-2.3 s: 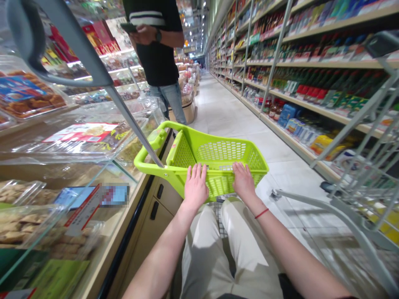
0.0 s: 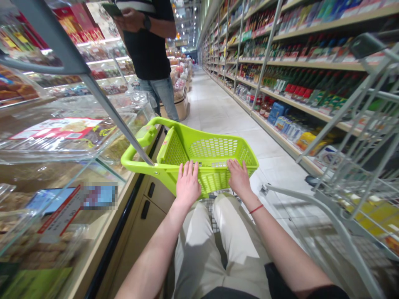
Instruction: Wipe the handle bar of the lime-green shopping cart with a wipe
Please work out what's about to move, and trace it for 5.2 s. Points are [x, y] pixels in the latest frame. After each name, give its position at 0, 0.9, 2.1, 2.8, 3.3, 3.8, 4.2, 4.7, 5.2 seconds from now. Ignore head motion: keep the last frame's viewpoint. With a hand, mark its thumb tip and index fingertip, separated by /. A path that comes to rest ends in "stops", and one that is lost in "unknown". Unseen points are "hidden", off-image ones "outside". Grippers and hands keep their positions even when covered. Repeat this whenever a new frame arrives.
left hand: [196, 182]/[197, 163] [196, 182]/[197, 163] [196, 182]/[197, 163] [201, 180]/[199, 160] [210, 182]/[212, 163] [212, 183]/[218, 164] [212, 184]/[218, 164] [212, 184]/[216, 164] [212, 184]/[214, 165]
right hand: [234, 175]/[227, 162] [235, 176]/[230, 161] [221, 177]/[211, 163] [215, 178]/[210, 163] [239, 174]/[232, 161] [226, 176]/[222, 161] [247, 175]/[240, 160] [232, 177]/[227, 161] [252, 175]/[244, 161]

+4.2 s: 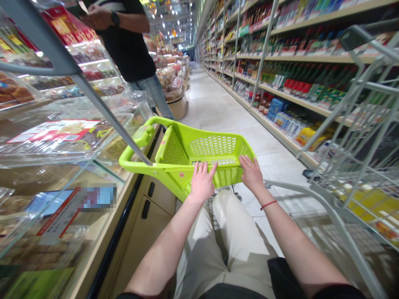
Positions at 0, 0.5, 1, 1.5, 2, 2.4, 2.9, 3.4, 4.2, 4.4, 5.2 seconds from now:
left hand: [210, 182]/[216, 162] [211, 182]/[213, 162] [210, 182]/[212, 163] [210, 183]/[212, 164] [210, 183]/[212, 163] [211, 183]/[212, 163] [210, 183]/[212, 163] [210, 183]/[212, 163] [211, 185]/[212, 162] [212, 185]/[212, 163] [203, 181]/[207, 162]
right hand: [246, 172]/[238, 157] [231, 174]/[225, 159] [250, 172]/[242, 158] [230, 175]/[225, 159] [250, 171]/[248, 156] [222, 176]/[213, 161] [245, 171]/[242, 155] [230, 174]/[219, 161] [254, 171]/[246, 159] [244, 171]/[237, 159] [237, 170]/[231, 158]

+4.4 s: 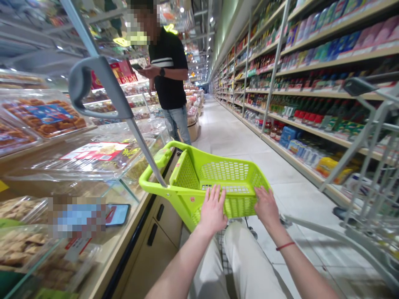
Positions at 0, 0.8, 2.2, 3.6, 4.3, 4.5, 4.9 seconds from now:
left hand: [225, 215]/[225, 190] [216, 210]/[220, 189] [191, 198]/[189, 182] stops
right hand: [260, 202]/[252, 188] [252, 200]/[245, 186] [197, 199]/[192, 182] [219, 202]/[213, 185] [211, 201]/[203, 184] [222, 201]/[218, 185] [197, 199]/[190, 183]

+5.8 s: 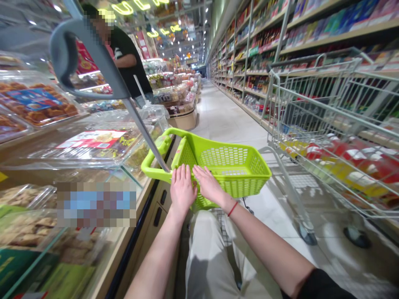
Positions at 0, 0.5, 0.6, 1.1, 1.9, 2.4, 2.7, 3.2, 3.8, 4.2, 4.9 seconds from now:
left hand: [194, 182]/[188, 166] [194, 182]/[189, 166] [194, 182]/[188, 166] [195, 181]/[188, 166] [194, 181]/[188, 166] [194, 182]/[188, 166] [195, 182]/[188, 166] [197, 184]/[191, 167] [211, 189]/[210, 171] stops
right hand: [202, 183]/[191, 169] [226, 183]/[222, 169] [216, 183]/[212, 168] [227, 184]/[220, 169] [220, 184]/[211, 169] [220, 182]/[215, 168] [212, 184]/[203, 169] [235, 183]/[228, 170] [244, 184]/[234, 171] [228, 184]/[222, 169] [255, 182]/[248, 169]

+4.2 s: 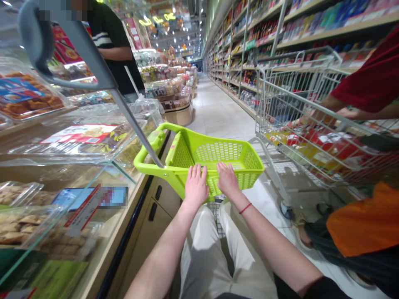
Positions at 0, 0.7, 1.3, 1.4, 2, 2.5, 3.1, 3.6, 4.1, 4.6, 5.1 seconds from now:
right hand: [223, 179]/[216, 164] [249, 176]/[242, 164] [235, 179]/[223, 166] [242, 178]/[231, 166] [221, 180]/[213, 166] [255, 178]/[248, 165] [251, 179]/[241, 165] [242, 178]/[239, 164] [262, 179]/[252, 165] [239, 180]/[228, 166] [256, 179]/[254, 164]

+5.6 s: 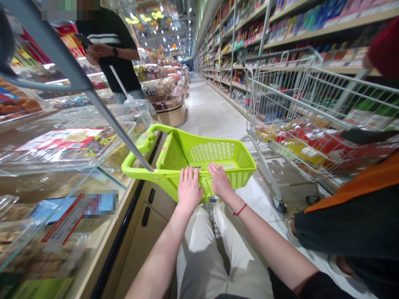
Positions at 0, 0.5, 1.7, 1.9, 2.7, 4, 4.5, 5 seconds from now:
right hand: [215, 181]/[207, 166] [225, 179]/[221, 165] [210, 182]/[201, 167] [227, 179]/[217, 166] [231, 180]/[222, 166] [219, 181]/[211, 166] [246, 178]/[237, 165] [226, 181]/[216, 167]

